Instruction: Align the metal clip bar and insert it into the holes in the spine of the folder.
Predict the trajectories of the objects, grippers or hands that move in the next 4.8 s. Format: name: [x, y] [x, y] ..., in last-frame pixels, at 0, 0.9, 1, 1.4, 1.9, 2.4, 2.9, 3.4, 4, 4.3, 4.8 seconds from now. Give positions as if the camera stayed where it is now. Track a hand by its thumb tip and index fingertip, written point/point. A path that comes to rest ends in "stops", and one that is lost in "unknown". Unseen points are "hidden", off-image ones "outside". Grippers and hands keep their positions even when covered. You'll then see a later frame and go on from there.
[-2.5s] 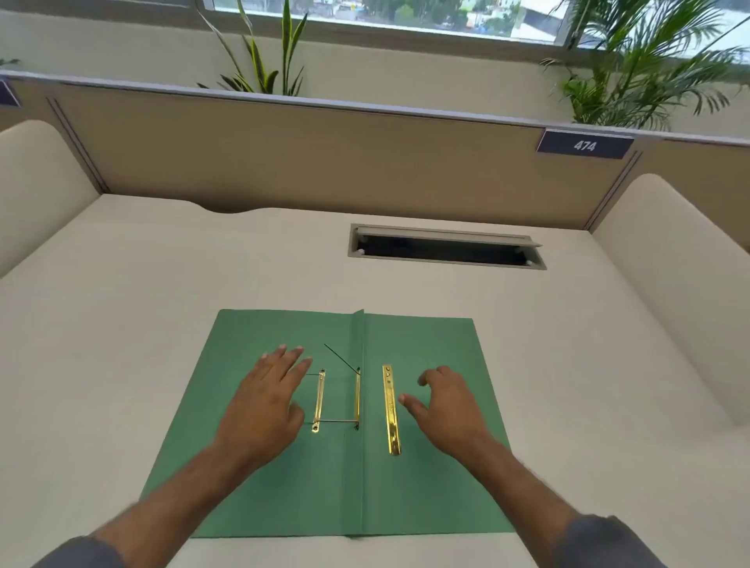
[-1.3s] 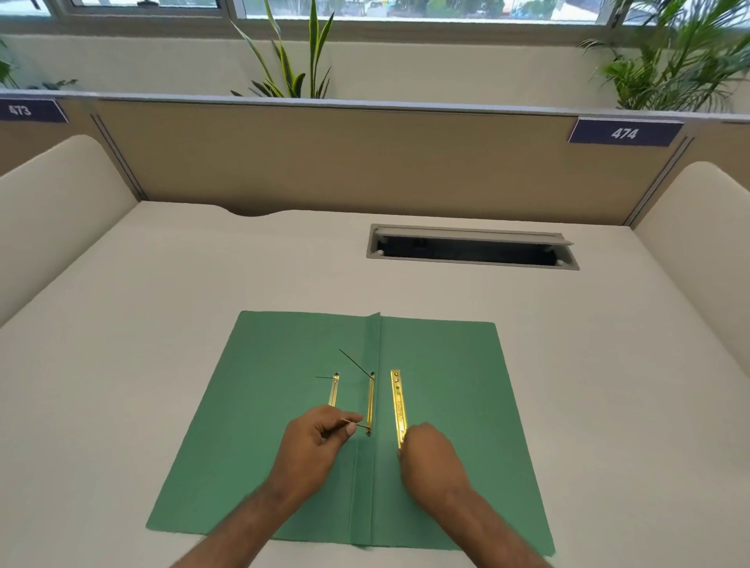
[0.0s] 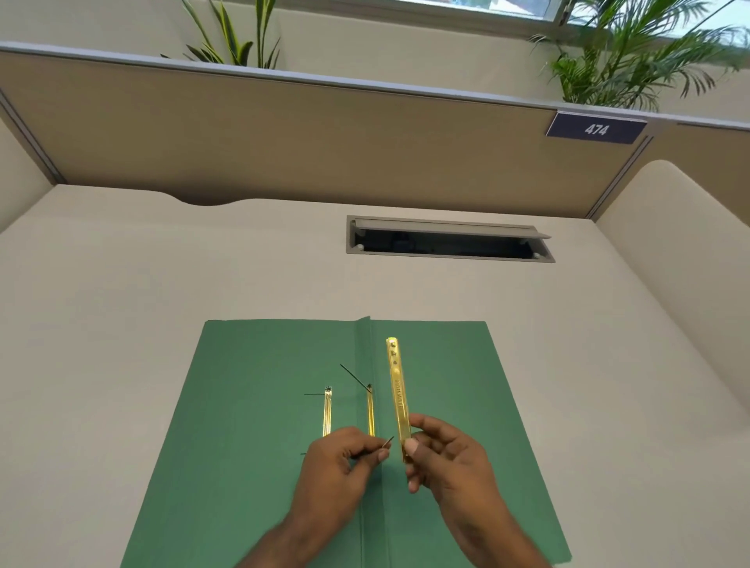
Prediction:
gold metal clip bar: [398, 398] [373, 421] [377, 421] [358, 424] [351, 423] [351, 417] [362, 420] [361, 418] [370, 419] [378, 422] [373, 412]
left hand: [383, 451]/[390, 446] [374, 455]/[390, 446] [370, 462]/[394, 450] [356, 417]/[365, 420] [347, 417]/[353, 417] [347, 412]/[355, 408] [358, 415]/[365, 409] [358, 413]/[363, 407] [365, 426]/[370, 404] [385, 431]/[375, 378] [375, 424]/[375, 382]
right hand: [404, 452]/[401, 426] [381, 468]/[374, 445] [380, 472]/[377, 444] [378, 453]/[379, 430] [352, 380]/[344, 371] [352, 386]/[340, 383] [364, 386]/[353, 384] [368, 386]/[358, 381] [382, 398]/[381, 386] [383, 426]/[384, 414] [369, 434]/[378, 426]

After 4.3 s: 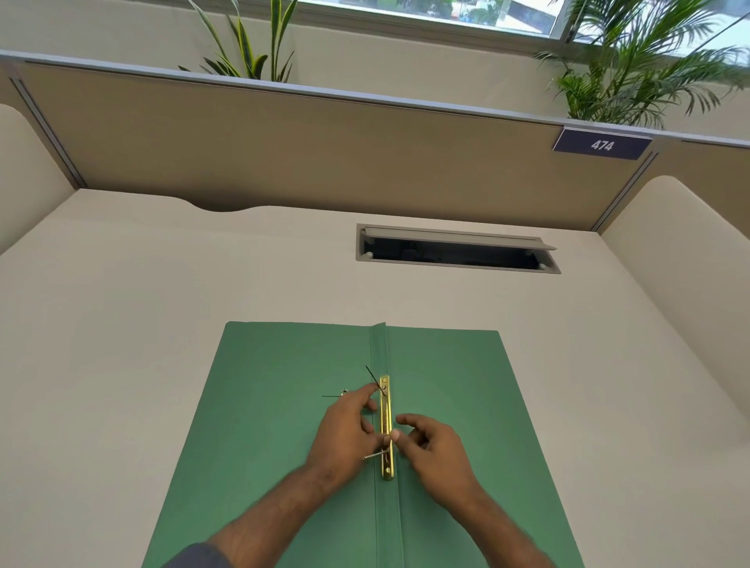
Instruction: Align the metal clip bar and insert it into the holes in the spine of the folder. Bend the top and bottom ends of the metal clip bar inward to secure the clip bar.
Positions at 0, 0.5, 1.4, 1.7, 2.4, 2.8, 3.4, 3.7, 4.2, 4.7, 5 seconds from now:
left hand: [393, 436]/[384, 383] [383, 428]/[384, 387] [394, 435]/[385, 393] [395, 436]/[385, 393] [394, 437]/[385, 394] [395, 439]/[385, 394] [391, 433]/[387, 394] [387, 429]/[388, 398] [380, 431]/[384, 397] [376, 433]/[384, 397] [373, 435]/[384, 391]
right hand: [392, 431]/[393, 418] [378, 438]/[387, 430] [396, 476]/[393, 483] [389, 480]/[394, 494] [407, 475]/[410, 496] [393, 504]/[400, 511] [389, 484]/[395, 474] [394, 399]/[397, 388] [387, 374]/[382, 370] [387, 369]/[391, 370] [380, 368]/[386, 370]

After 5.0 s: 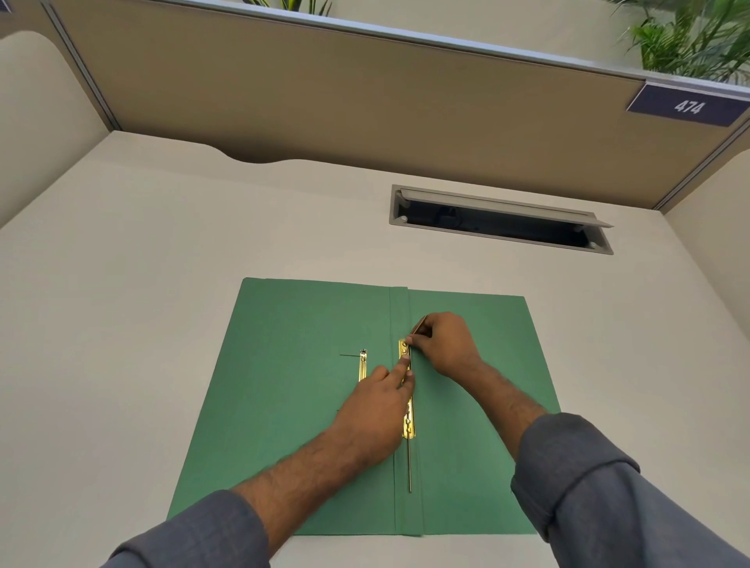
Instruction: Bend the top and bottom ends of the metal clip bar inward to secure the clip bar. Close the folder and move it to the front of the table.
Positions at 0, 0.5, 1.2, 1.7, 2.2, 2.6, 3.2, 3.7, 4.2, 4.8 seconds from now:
green paper folder: [384, 401] [384, 401] [384, 401] [384, 401] [384, 401] [393, 394] [400, 416] [456, 416] [488, 383] [444, 396]
gold metal clip bar: [407, 389] [407, 388] [405, 365] [406, 377] [404, 375] [404, 375] [404, 375] hidden hidden hidden
left hand: [396, 404]/[410, 362] [411, 393]/[409, 363] [418, 397]/[410, 363] [419, 396]/[411, 355] [304, 357]/[288, 335] [246, 378]/[205, 371] [247, 310]/[254, 309] [442, 353]/[426, 326] [399, 406]/[369, 376] [389, 414]/[369, 406]
right hand: [408, 338]/[413, 340] [403, 337]/[407, 338] [401, 336]/[412, 336] [426, 349]/[427, 343] [400, 406]/[410, 363] [400, 402]/[409, 359] [395, 387]/[400, 366] [511, 294]/[471, 295] [571, 364]/[570, 332] [513, 418]/[520, 384]

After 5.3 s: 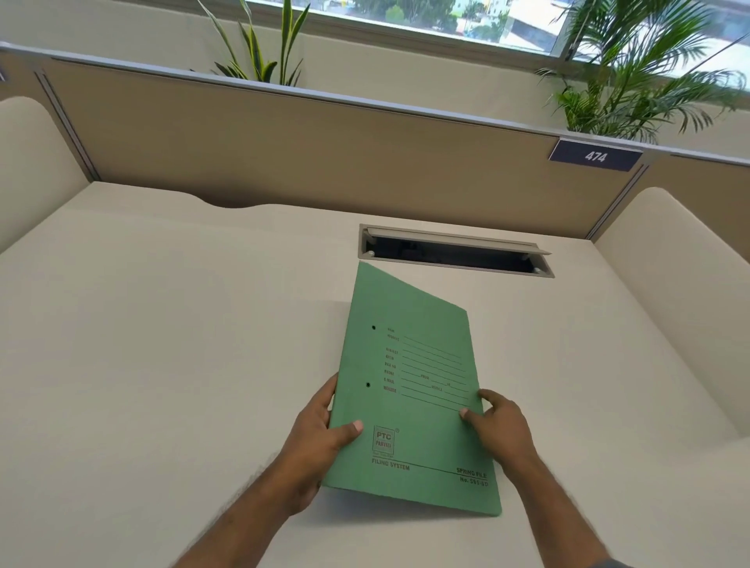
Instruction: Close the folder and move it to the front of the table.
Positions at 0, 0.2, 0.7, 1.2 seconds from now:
green paper folder: [410, 389] [402, 364] [339, 309] [295, 278]
left hand: [360, 427]/[360, 373] [345, 403]/[336, 356] [289, 351]/[291, 296] [237, 306]/[234, 278]
right hand: [462, 407]/[477, 388] [449, 397]/[462, 375] [417, 371]/[425, 346] [356, 321]/[362, 307]

